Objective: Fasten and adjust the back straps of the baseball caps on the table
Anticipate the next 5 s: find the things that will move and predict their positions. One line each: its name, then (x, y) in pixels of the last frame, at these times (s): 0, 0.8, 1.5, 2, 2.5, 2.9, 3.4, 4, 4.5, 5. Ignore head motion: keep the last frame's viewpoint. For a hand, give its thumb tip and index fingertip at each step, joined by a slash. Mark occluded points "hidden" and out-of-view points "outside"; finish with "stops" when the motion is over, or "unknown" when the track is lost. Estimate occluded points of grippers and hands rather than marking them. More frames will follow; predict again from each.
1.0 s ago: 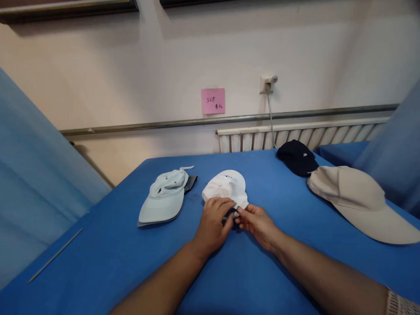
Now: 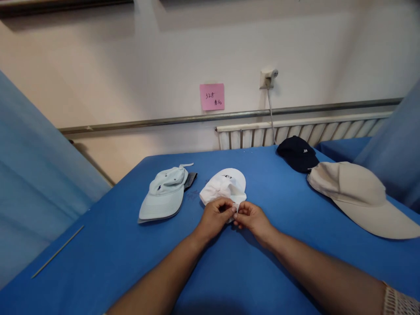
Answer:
left hand: (238, 208)/(236, 211) (237, 208)/(236, 212) (235, 209)/(236, 210) (231, 216)/(234, 211) (234, 217)/(234, 213) (234, 214)/(233, 211) (233, 211)/(230, 214) (235, 214)/(233, 210) (236, 215)/(233, 208) (235, 213)/(230, 205)

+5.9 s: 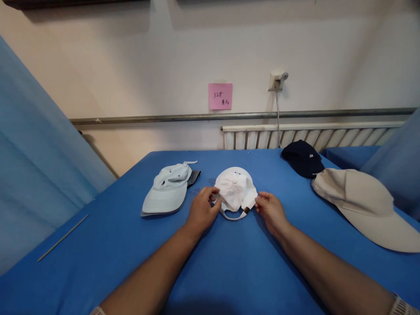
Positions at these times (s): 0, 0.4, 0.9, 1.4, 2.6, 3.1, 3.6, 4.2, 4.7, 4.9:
white CK baseball cap: (234, 190) (233, 192) (235, 195) (236, 199) (229, 198) (231, 199) (232, 199) (231, 203) (230, 204) (227, 212)
left hand: (220, 200)/(221, 193) (216, 198)/(216, 186) (220, 196)/(222, 196) (230, 206)/(232, 207) (209, 189)/(210, 191) (212, 190)/(213, 193) (218, 194)/(218, 191) (213, 191)/(214, 192) (211, 189)/(212, 190) (209, 187)/(210, 189)
right hand: (254, 198)/(257, 194) (246, 204)/(247, 196) (244, 203)/(242, 195) (242, 212)/(236, 207) (244, 213)/(246, 214) (243, 210)/(246, 215) (244, 209)/(246, 214) (250, 202)/(250, 198) (248, 202)/(248, 204) (239, 221)/(239, 224)

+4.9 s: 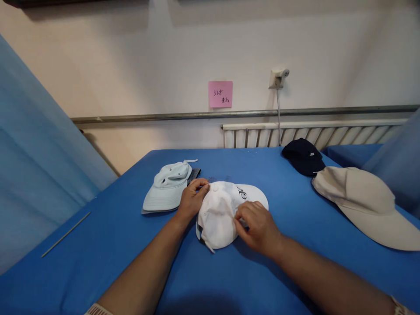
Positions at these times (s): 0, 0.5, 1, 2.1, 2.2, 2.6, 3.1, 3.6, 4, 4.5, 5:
white CK baseball cap: (226, 211) (227, 214) (228, 214) (228, 213) (224, 211) (219, 207) (225, 200) (263, 155) (264, 154) (266, 154) (267, 155)
left hand: (208, 186)/(210, 188) (209, 186)/(210, 187) (211, 194)/(213, 185) (212, 192)/(217, 177) (209, 188)/(212, 173) (199, 184)/(200, 171) (201, 185)/(199, 174) (215, 199)/(220, 196) (219, 210)/(225, 211) (220, 211)/(225, 209) (212, 201)/(216, 192)
right hand: (238, 219)/(238, 222) (250, 198)/(248, 194) (259, 193)/(259, 191) (258, 194)/(258, 191) (258, 194)/(258, 190) (251, 199)/(253, 203) (257, 194)/(261, 196) (278, 171)/(283, 172) (276, 170)/(279, 167) (277, 168)/(277, 167) (272, 180)/(276, 176)

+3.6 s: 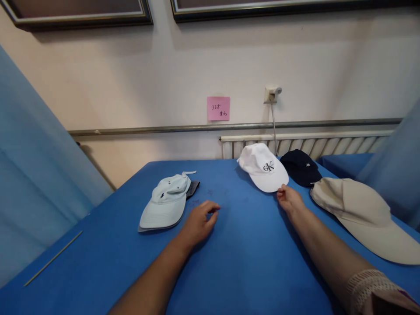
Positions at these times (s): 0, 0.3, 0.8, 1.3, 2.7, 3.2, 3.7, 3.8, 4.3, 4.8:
pale blue baseball cap: (166, 200) (166, 200) (166, 200) (166, 200) (231, 215) (240, 202) (241, 201) (241, 200) (238, 200) (237, 199)
left hand: (217, 213)/(222, 211) (221, 225)/(227, 226) (222, 226)/(227, 223) (213, 215)/(217, 206) (204, 198)/(208, 195) (215, 200)/(213, 185) (255, 252)/(261, 243) (250, 251)/(250, 248) (229, 237)/(228, 241) (235, 240)/(240, 237)
right hand: (278, 183)/(283, 183) (275, 181)/(278, 178) (277, 179)/(276, 177) (272, 191)/(276, 187) (262, 196)/(263, 194) (257, 208)/(260, 210) (257, 204)/(263, 210) (259, 204)/(264, 209) (255, 214)/(256, 214) (264, 231)/(252, 226)

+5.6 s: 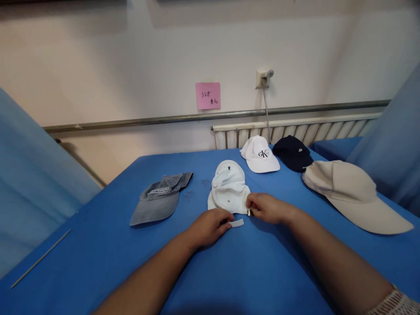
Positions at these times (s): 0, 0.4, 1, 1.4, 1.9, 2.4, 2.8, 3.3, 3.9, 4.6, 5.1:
left hand: (231, 227)/(235, 224) (231, 226)/(235, 224) (231, 226)/(235, 224) (231, 226)/(235, 225) (226, 211)/(229, 207) (228, 210)/(228, 208) stops
right hand: (254, 213)/(248, 210) (257, 217)/(245, 212) (255, 216)/(247, 214) (252, 217)/(248, 213) (244, 206)/(240, 204) (242, 214)/(236, 210) (239, 214)/(234, 211) (239, 209)/(234, 207) (240, 223)/(241, 212) (241, 211)/(241, 211) (244, 217)/(239, 213)

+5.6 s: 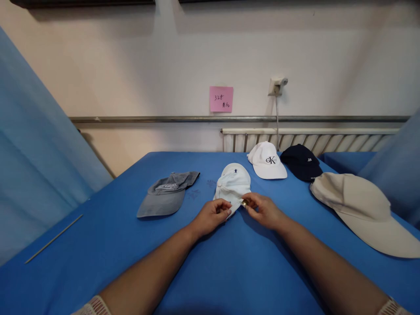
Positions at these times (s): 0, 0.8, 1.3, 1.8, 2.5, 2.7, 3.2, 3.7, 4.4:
left hand: (234, 212)/(233, 211) (232, 206)/(231, 204) (235, 210)/(232, 210) (233, 210)/(228, 212) (233, 212)/(228, 215) stops
right hand: (247, 207)/(242, 202) (244, 207)/(242, 202) (240, 213)/(240, 208) (240, 213)/(240, 208) (240, 216)/(238, 210) (241, 216)/(236, 210) (240, 219)/(236, 214) (241, 220)/(237, 217) (241, 220)/(238, 218)

